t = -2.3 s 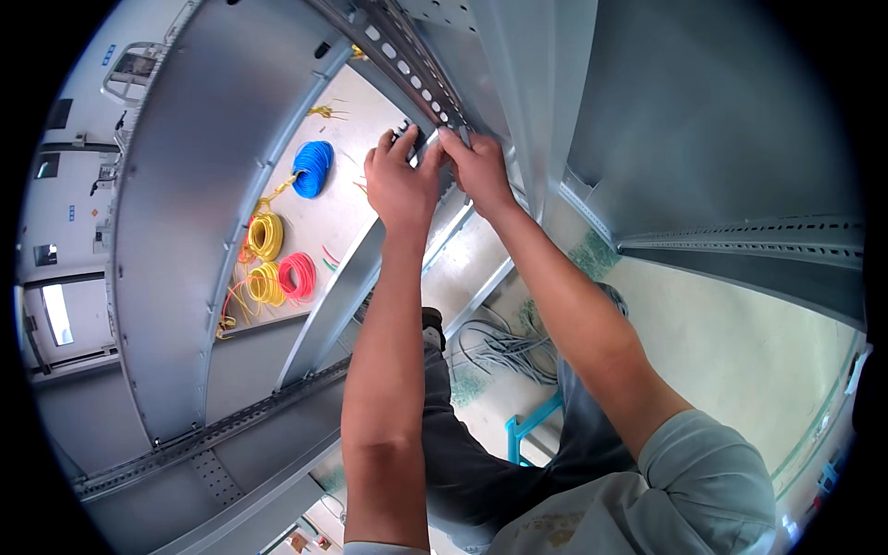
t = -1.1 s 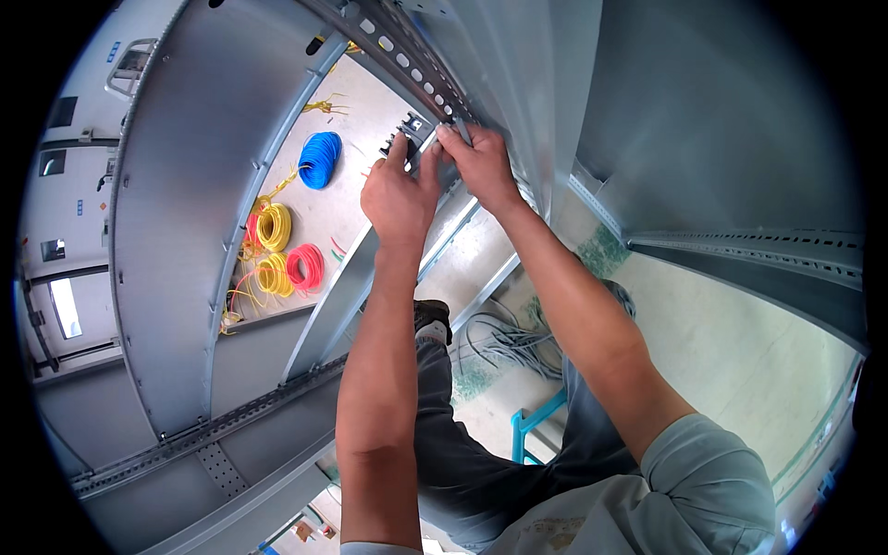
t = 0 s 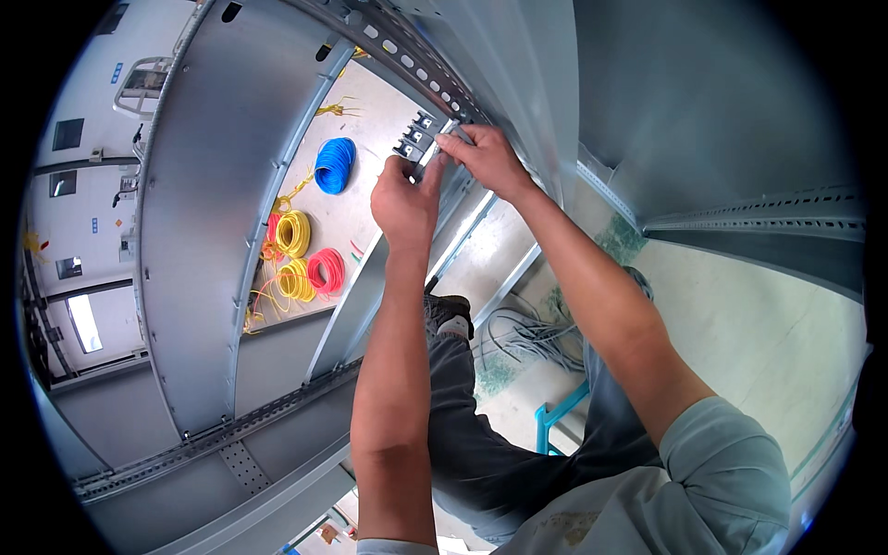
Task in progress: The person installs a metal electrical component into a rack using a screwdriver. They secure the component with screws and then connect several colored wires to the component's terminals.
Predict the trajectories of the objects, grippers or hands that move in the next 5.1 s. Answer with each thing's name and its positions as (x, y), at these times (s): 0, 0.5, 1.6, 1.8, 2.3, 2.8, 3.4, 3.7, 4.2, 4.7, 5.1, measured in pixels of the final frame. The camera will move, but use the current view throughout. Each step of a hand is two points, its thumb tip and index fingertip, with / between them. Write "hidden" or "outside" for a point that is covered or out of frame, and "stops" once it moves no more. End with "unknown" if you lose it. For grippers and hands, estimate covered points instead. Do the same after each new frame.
grey edge trim strip: (463, 136) (466, 135) (464, 134) (465, 133) (462, 135) (462, 133) (463, 134) (463, 133) (464, 134) (472, 128) (483, 129)
left hand: (443, 159)/(415, 178) (444, 154)/(417, 175) (440, 162)/(418, 178) (439, 161)/(417, 178) (434, 163)/(414, 177) (431, 172)/(414, 179) (430, 174)/(416, 177) (426, 180)/(413, 181) (427, 176)/(414, 179) (428, 174)/(410, 183) (448, 156)/(392, 148)
right hand: (440, 133)/(451, 153) (443, 133)/(448, 150) (442, 135)/(450, 153) (441, 132)/(454, 153) (440, 135)/(454, 157) (437, 134)/(450, 155) (440, 135)/(451, 154) (441, 133)/(450, 152) (444, 133)/(452, 153) (454, 127)/(451, 149) (461, 123)/(462, 138)

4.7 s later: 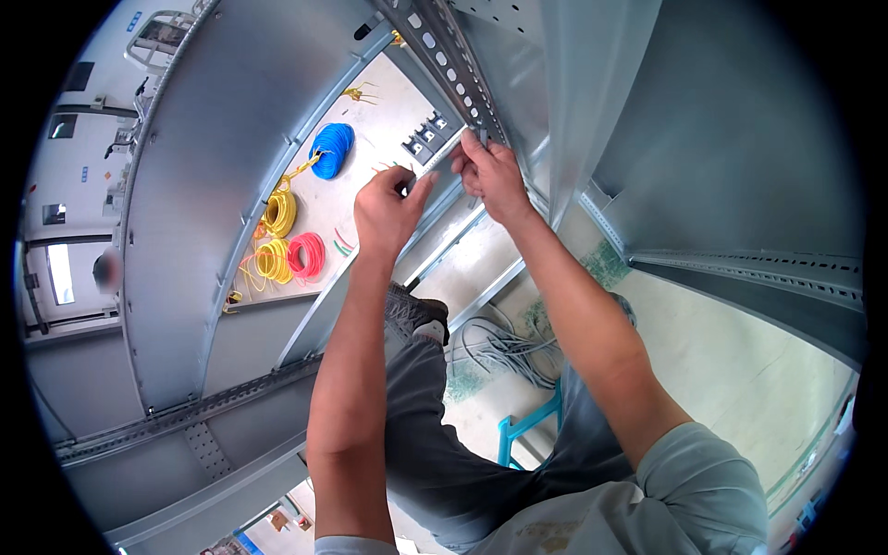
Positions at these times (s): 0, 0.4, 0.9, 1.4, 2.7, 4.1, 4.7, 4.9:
grey edge trim strip: (483, 137) (494, 140) (498, 136) (453, 213) (389, 229) (386, 228) (379, 240) (384, 225)
left hand: (431, 177)/(412, 183) (455, 162)/(398, 144) (457, 154)/(411, 147) (447, 226)/(426, 214) (369, 249)/(375, 248) (360, 243)/(380, 245) (375, 262)/(356, 266) (383, 233)/(354, 220)
right hand: (466, 133)/(458, 156) (473, 131)/(471, 146) (479, 125)/(472, 142) (466, 164)/(436, 183) (398, 204)/(403, 214) (408, 197)/(402, 206) (402, 197)/(400, 211) (398, 198)/(400, 212)

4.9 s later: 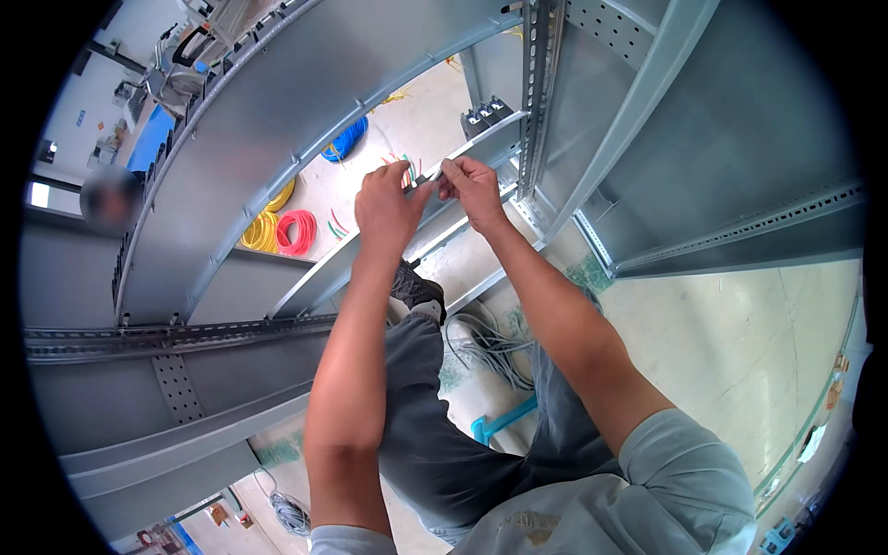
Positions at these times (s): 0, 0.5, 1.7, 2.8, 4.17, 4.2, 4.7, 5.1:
left hand: (431, 185)/(404, 169) (442, 175)/(430, 171) (434, 183)/(424, 180) (422, 186)/(412, 183) (419, 190)/(404, 189) (417, 189)/(403, 189) (416, 190)/(400, 189) (411, 195)/(394, 190)

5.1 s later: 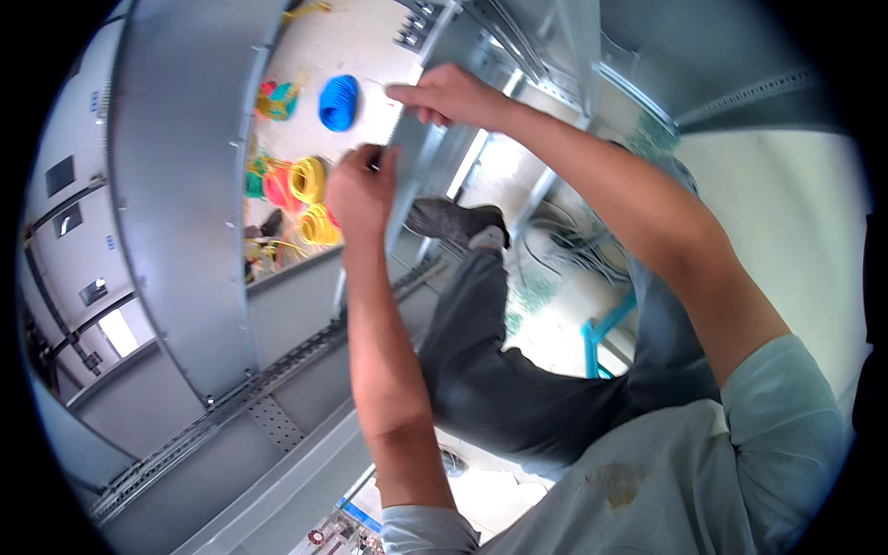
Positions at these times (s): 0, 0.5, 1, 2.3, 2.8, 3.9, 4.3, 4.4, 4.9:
grey edge trim strip: (393, 128) (389, 115) (390, 115) (394, 119) (394, 124) (391, 132) (393, 128) (393, 129) (372, 161)
left hand: (394, 150)/(376, 152) (393, 139)/(375, 147) (388, 143)/(376, 142) (384, 162)/(373, 161) (385, 167)/(372, 167) (384, 176)/(369, 177) (385, 172)/(371, 176) (382, 172)/(369, 176) (345, 193)/(348, 195)
right hand: (389, 94)/(422, 114) (389, 84)/(416, 110) (390, 84)/(418, 109) (419, 93)/(447, 104) (417, 98)/(444, 109) (413, 108)/(441, 116) (417, 117)/(444, 123) (415, 120)/(443, 124) (564, 196)/(578, 196)

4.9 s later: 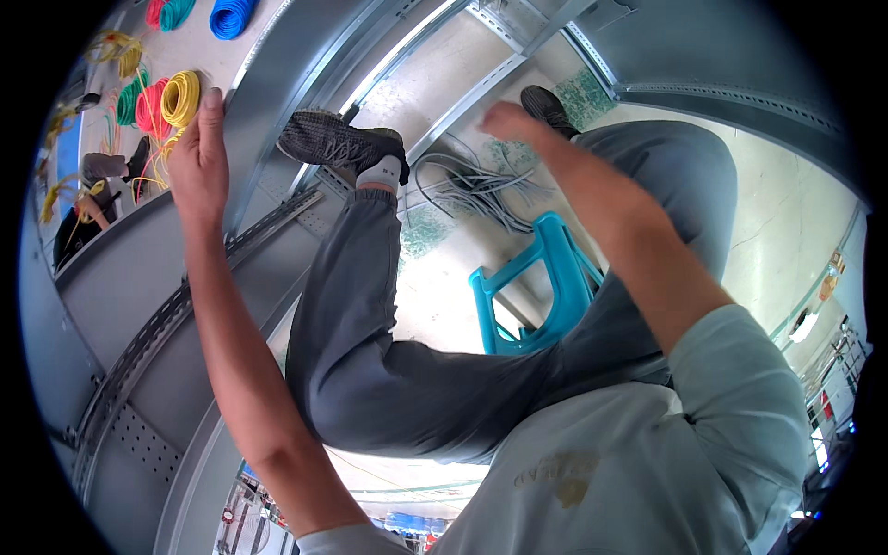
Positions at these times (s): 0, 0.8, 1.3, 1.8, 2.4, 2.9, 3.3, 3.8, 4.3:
long grey edge trim strip: hidden hidden (449, 157) (479, 380) outside hidden hidden hidden hidden
left hand: (203, 100)/(210, 105) (190, 113)/(202, 115) (371, 186)/(331, 140) (447, 395)/(453, 376) (213, 547)/(207, 531) unknown
right hand: (476, 131)/(492, 134) (505, 150)/(501, 148) (506, 163)/(498, 156) (567, 372)/(551, 351) outside unknown

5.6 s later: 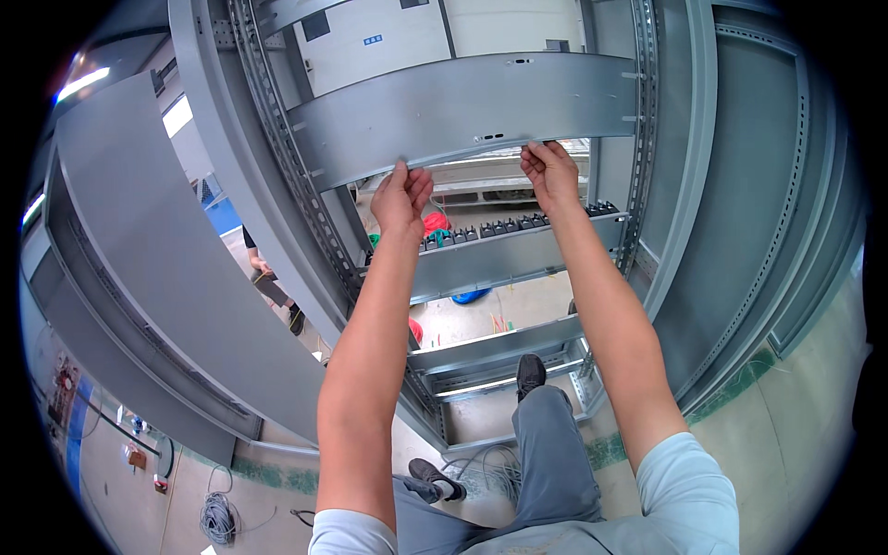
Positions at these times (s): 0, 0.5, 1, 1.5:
left hand: (399, 162)/(406, 167) (392, 166)/(399, 171) (387, 164)/(393, 172) (379, 159)/(387, 170)

